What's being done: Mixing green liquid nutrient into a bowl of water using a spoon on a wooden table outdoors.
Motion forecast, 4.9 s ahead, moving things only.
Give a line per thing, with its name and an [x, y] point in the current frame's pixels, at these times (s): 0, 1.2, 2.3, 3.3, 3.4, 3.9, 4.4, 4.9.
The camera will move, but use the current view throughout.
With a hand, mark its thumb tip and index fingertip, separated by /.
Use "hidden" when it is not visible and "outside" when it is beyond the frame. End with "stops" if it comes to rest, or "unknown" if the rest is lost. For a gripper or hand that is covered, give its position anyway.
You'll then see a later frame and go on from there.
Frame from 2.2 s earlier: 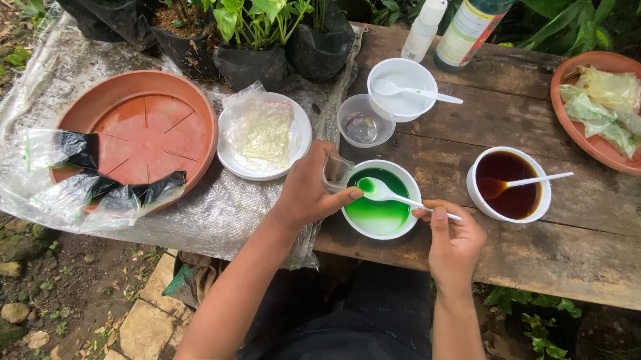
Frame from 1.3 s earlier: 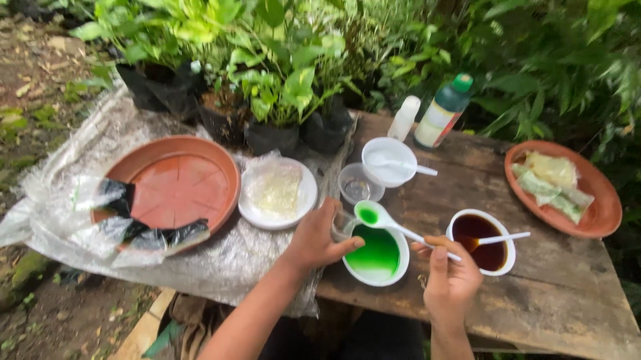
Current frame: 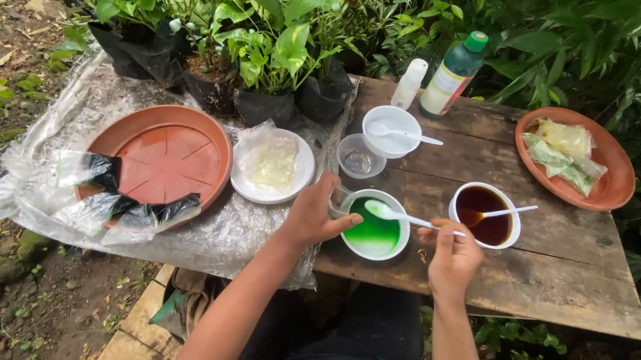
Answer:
white plastic spoon: [409, 219] [396, 224] [388, 211] [398, 237] [398, 242] [397, 236] [398, 225] [401, 219]
right hand: [446, 225]/[434, 227] [424, 227]/[412, 226] [415, 234]/[401, 228] [438, 235]/[423, 237] [437, 237]/[423, 239] [431, 232]/[416, 234] [426, 228]/[415, 227] [430, 227]/[419, 225]

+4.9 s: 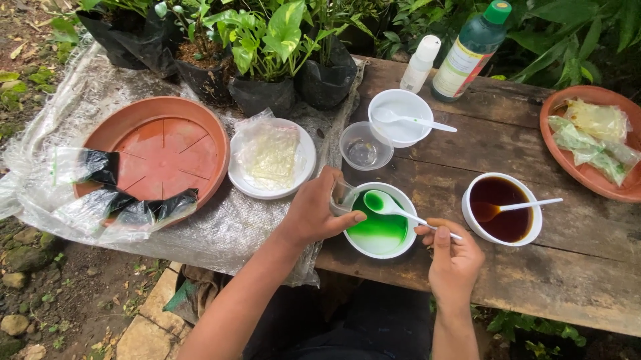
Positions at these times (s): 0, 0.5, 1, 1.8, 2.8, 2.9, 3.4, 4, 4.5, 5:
white plastic spoon: [408, 215] [415, 203] [388, 211] [410, 217] [399, 224] [400, 221] [402, 215] [402, 219] [408, 212] [391, 209]
right hand: [440, 225]/[428, 222] [460, 218]/[444, 212] [423, 234]/[407, 225] [453, 222]/[437, 222] [430, 224]/[417, 224] [429, 223]/[417, 223] [432, 223]/[420, 218] [435, 222]/[421, 221] [442, 224]/[430, 219] [426, 234]/[411, 222]

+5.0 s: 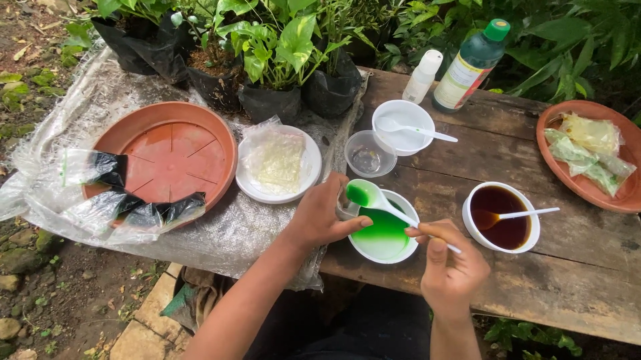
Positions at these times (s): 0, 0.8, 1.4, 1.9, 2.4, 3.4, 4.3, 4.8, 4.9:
white plastic spoon: [398, 214] [418, 215] [403, 237] [404, 231] [404, 227] [412, 215] [418, 216] [403, 235] [401, 238]
right hand: [432, 238]/[416, 227] [463, 235]/[446, 225] [437, 235]/[421, 235] [435, 232]/[421, 232] [435, 232]/[420, 230] [452, 235]/[435, 225] [461, 235]/[444, 225] [440, 233]/[422, 234] [439, 234]/[420, 236]

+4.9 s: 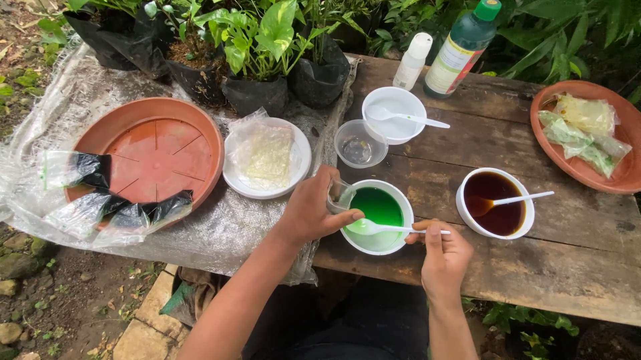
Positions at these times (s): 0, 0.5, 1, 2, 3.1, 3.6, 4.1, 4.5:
white plastic spoon: [394, 228] [392, 228] [397, 220] [402, 212] [384, 213] [413, 215] [400, 228] [398, 229]
right hand: [431, 223]/[413, 226] [430, 221]/[412, 227] [429, 218]/[413, 220] [439, 221]/[424, 218] [418, 239]/[398, 230] [458, 215]/[439, 217] [441, 221]/[422, 227] [437, 222]/[418, 227]

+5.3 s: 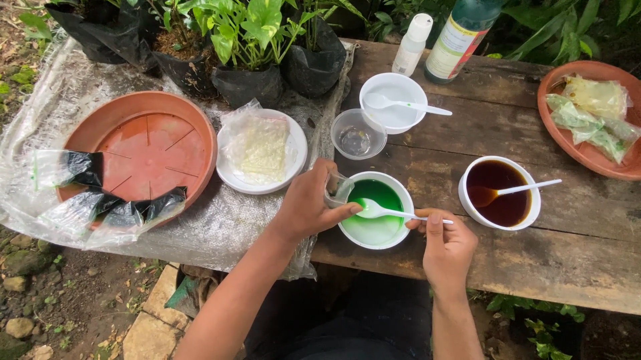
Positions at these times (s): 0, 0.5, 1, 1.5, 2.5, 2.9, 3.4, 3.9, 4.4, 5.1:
white plastic spoon: [400, 214] [398, 209] [410, 203] [393, 199] [407, 209] [392, 220] [397, 211] [397, 207] [409, 200] [379, 209]
right hand: [432, 211]/[415, 213] [435, 209]/[415, 213] [452, 212]/[434, 208] [432, 222]/[413, 212] [452, 210]/[435, 210] [431, 212]/[410, 217] [429, 210]/[413, 211] [435, 210]/[414, 211] [451, 215]/[432, 209] [414, 238]/[393, 226]

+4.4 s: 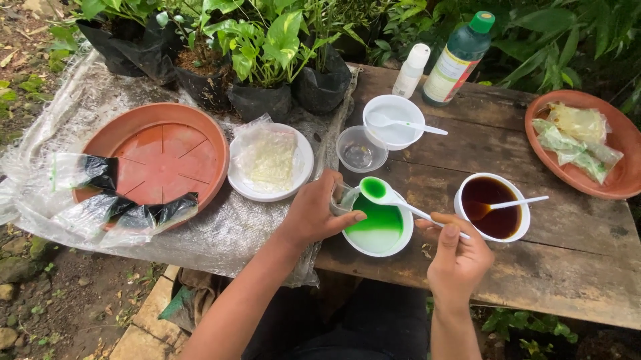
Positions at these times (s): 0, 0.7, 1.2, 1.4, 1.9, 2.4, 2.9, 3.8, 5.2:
white plastic spoon: [411, 208] [384, 214] [416, 210] [404, 223] [394, 235] [396, 222] [398, 216] [402, 206] [396, 229]
right hand: [450, 221]/[432, 217] [416, 240]/[396, 230] [459, 222]/[440, 218] [446, 225]/[426, 226] [432, 228]/[413, 233] [426, 221]/[411, 223] [427, 221]/[413, 221] [440, 221]/[425, 214] [434, 226]/[416, 229]

